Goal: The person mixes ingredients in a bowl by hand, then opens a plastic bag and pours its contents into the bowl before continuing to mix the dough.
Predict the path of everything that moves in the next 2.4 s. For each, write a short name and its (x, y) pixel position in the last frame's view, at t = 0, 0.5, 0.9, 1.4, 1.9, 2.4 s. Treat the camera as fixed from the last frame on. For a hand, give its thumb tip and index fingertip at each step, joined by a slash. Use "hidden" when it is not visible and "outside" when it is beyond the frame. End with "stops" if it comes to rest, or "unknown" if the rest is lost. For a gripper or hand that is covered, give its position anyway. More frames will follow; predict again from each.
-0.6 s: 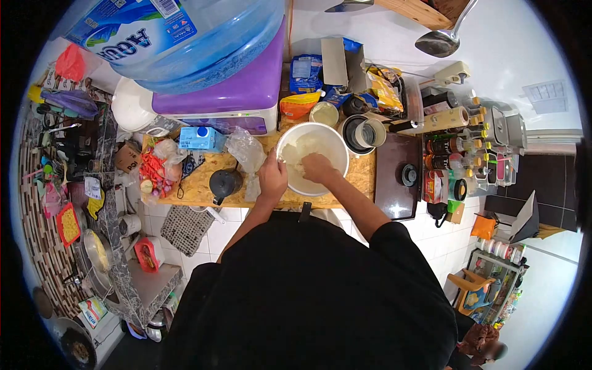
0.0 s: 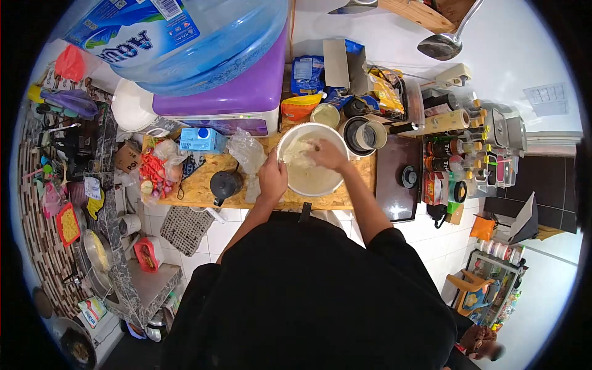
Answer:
right hand: (303, 158)/(303, 149) (312, 165)/(307, 158) (316, 156)/(314, 150) (315, 148)/(315, 147) (311, 165)/(313, 165) (291, 157)/(300, 149)

